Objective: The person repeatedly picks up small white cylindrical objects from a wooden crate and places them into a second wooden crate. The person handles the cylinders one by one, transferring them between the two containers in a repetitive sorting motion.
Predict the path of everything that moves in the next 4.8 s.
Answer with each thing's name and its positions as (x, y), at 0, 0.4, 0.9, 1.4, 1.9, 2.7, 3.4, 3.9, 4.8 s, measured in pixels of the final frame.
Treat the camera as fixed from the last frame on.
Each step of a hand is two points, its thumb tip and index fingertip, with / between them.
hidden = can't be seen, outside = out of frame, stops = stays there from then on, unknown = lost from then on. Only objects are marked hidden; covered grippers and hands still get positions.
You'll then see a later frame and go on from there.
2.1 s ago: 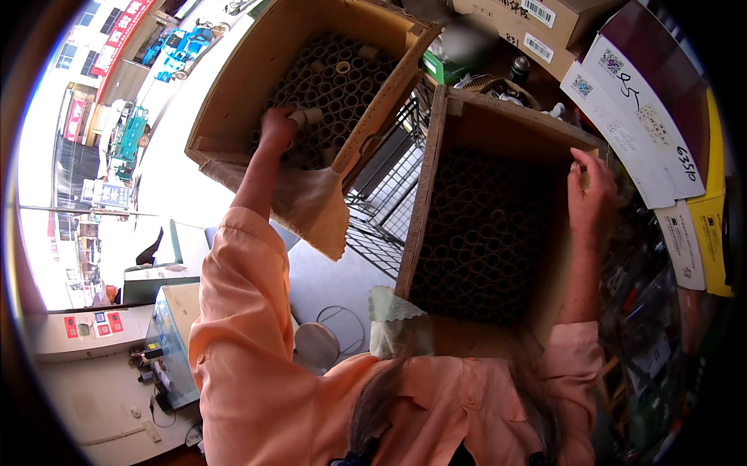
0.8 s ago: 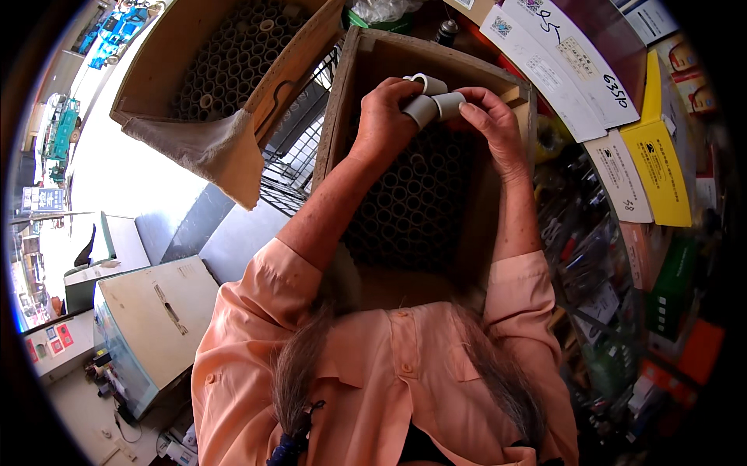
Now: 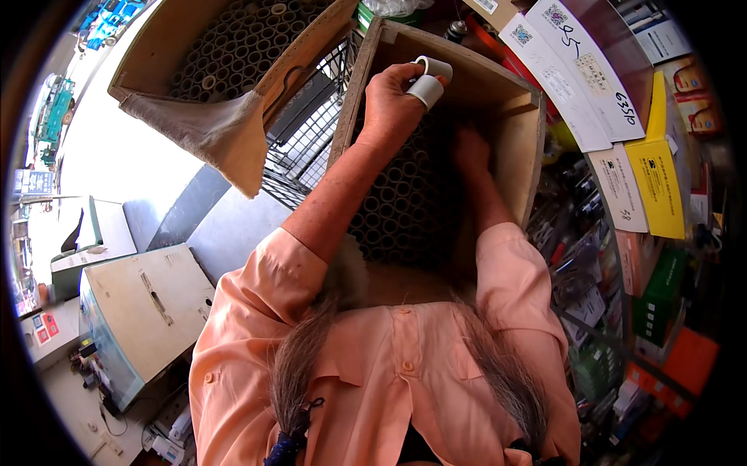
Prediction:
small white tube: (435, 69) (436, 73) (448, 88) (461, 88) hidden hidden hidden hidden hidden
small white tube: (426, 91) (426, 94) (436, 108) (423, 91) (422, 90) (439, 103) hidden hidden hidden
left hand: (435, 83)/(427, 72) (438, 85)/(431, 76) (444, 104)/(440, 87) (426, 89)/(437, 73) (426, 89)/(435, 72) (434, 106)/(444, 85) (437, 96)/(434, 65) (439, 94)/(432, 65) (437, 96)/(422, 68)
right hand: (454, 136)/(454, 125) (458, 135)/(459, 128) (467, 95)/(452, 87) (472, 94)/(465, 90) (440, 137)/(441, 128) (453, 103)/(440, 107) (431, 130)/(437, 117) (429, 143)/(429, 137) (422, 140)/(420, 129)

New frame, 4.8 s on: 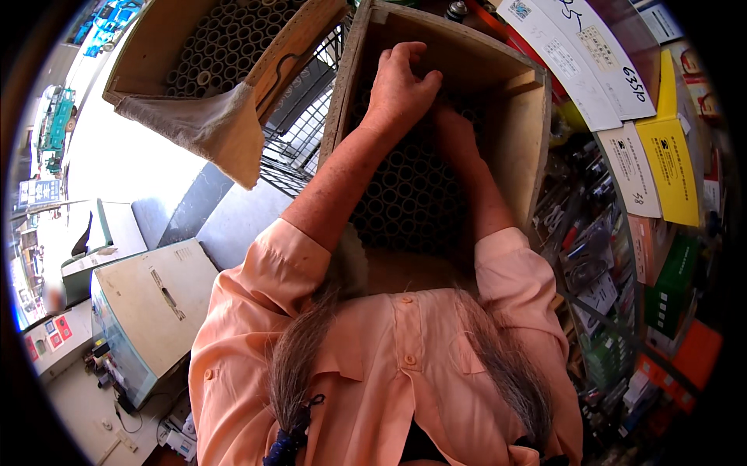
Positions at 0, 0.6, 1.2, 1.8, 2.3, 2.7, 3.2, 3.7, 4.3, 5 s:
small white tube: hidden hidden hidden hidden hidden hidden hidden hidden (251, 65) (245, 26)
left hand: (436, 75)/(420, 47) (436, 73)/(419, 45) (449, 71)/(454, 73) (274, 4)/outside (223, 117)/(229, 116) (219, 99)/(227, 96) (214, 108)/(225, 102) (230, 108)/(235, 105) (241, 64)/(248, 56) (240, 22)/(242, 17)
right hand: (425, 122)/(423, 111) (456, 90)/(457, 80) (536, 77)/(541, 63) (547, 82)/(553, 68) (545, 84)/(549, 70) (545, 82)/(549, 68) (544, 83)/(547, 68) (545, 84)/(548, 69) (542, 83)/(543, 68) (540, 81)/(540, 66)

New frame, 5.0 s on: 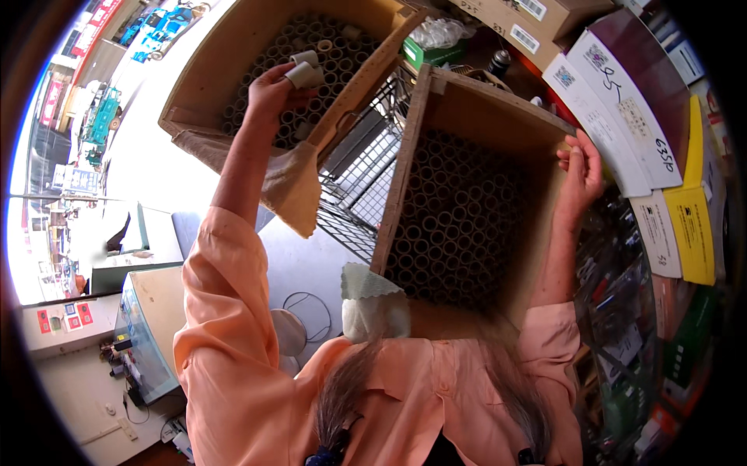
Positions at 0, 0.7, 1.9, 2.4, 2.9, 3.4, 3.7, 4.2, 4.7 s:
small white tube: (315, 78) (489, 147) hidden hidden hidden hidden hidden hidden hidden
small white tube: (305, 59) (474, 119) (478, 120) (481, 122) (481, 124) (490, 133) (499, 139) hidden hidden
small white tube: (301, 76) (465, 146) (472, 142) (476, 144) (475, 146) (483, 157) (482, 150) (475, 145) (476, 146)
left hand: (296, 72)/(297, 65) (462, 142)/(467, 126) (464, 143)/(469, 126) (466, 145)/(471, 127) (468, 146)/(472, 131) (477, 155)/(481, 139) (476, 151)/(482, 135) (466, 149)/(476, 133) (467, 149)/(476, 134)
right hand: (578, 148)/(579, 131) (546, 139)/(542, 128) (462, 193)/(457, 173) (446, 198)/(444, 188) (448, 192)/(450, 184) (519, 138)/(497, 125) (513, 138)/(501, 129) (430, 200)/(432, 193) (438, 185)/(439, 182)

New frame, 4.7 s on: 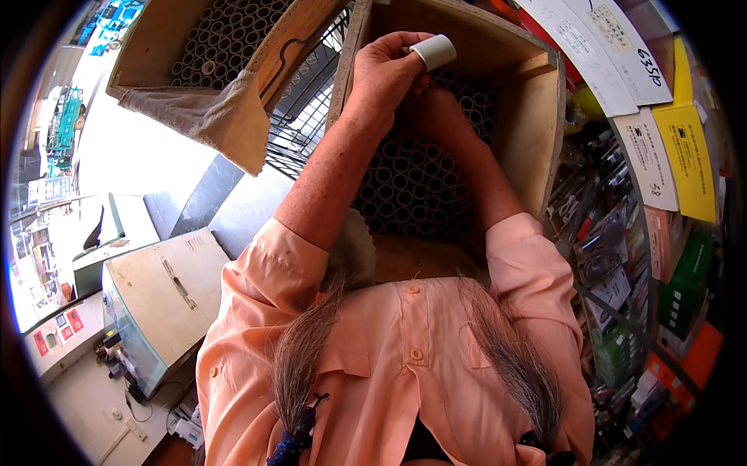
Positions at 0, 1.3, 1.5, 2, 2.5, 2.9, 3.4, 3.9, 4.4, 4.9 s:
small white tube: (433, 52) (418, 71) hidden hidden hidden hidden hidden hidden hidden hidden
left hand: (423, 55)/(433, 40) (417, 28)/(403, 8) (411, 24)/(399, 9) (409, 25)/(400, 11) (411, 29)/(401, 14) (419, 32)/(408, 14) (232, 63)/(238, 56) (248, 89)/(248, 89) (266, 60)/(259, 57) (268, 59)/(268, 41)
right hand: (399, 108)/(401, 105) (433, 72)/(431, 60) (383, 128)/(381, 112) (380, 144)/(379, 138) (391, 128)/(390, 126) (427, 84)/(423, 75) (444, 74)/(441, 62) (445, 80)/(444, 70) stops

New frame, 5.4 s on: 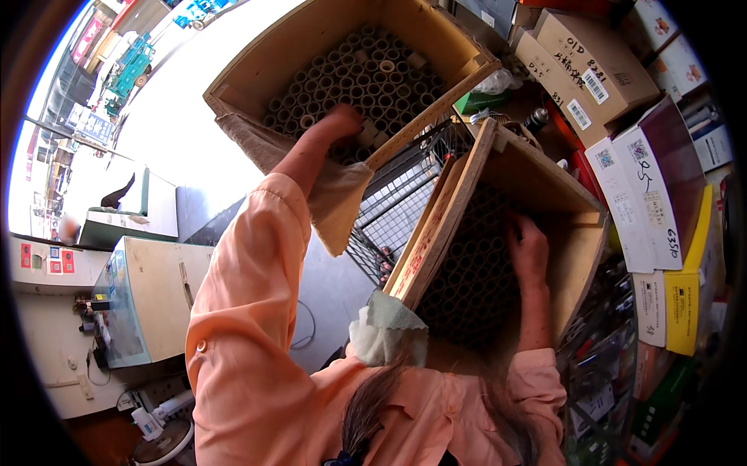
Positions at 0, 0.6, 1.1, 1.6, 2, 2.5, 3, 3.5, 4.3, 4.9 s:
small white tube: hidden (384, 103) (420, 70) (427, 54) (468, 102) (528, 199) (540, 194) (513, 215) hidden hidden
small white tube: (366, 133) (380, 117) (415, 81) (425, 67) (506, 117) (515, 217) (520, 209) (528, 202) stops
left hand: (358, 131)/(359, 121) (372, 111)/(374, 101) (410, 75)/(412, 69) (421, 61)/(422, 56) (503, 107)/(506, 97) (510, 204)/(514, 190) (511, 197)/(524, 186) (518, 192)/(532, 181) stops
right hand: (511, 226)/(511, 214) (511, 227)/(510, 216) (510, 231)/(511, 222) (518, 224)/(518, 218) (530, 210)/(528, 197) (557, 205)/(540, 192) (555, 205)/(542, 193) (501, 216)/(510, 204) (450, 233)/(452, 224) (552, 205)/(531, 195)

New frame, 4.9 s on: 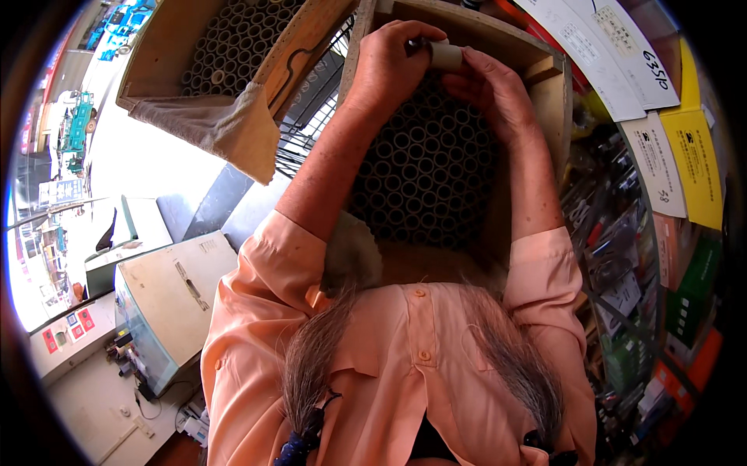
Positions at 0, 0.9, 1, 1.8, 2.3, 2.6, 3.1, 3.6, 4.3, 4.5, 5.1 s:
small white tube: (439, 41) (423, 32) (422, 32) (427, 41) (436, 52) hidden hidden hidden hidden hidden hidden
left hand: (427, 47)/(439, 36) (422, 41)/(423, 18) (422, 41)/(423, 19) (430, 48)/(430, 27) (435, 57)/(433, 35) (433, 54)/(423, 24) (437, 57)/(427, 27) (438, 61)/(430, 30) (256, 8)/outside (253, 39)/(258, 30) (267, 52)/(274, 42)
right hand: (477, 49)/(453, 51) (396, 125)/(394, 112) (395, 131)/(394, 122) (460, 50)/(436, 48) (459, 54)/(440, 52) (424, 102)/(431, 92) (418, 126)/(415, 118) (416, 122)/(412, 122) (425, 110)/(422, 96) (428, 105)/(426, 93) (432, 104)/(429, 95)

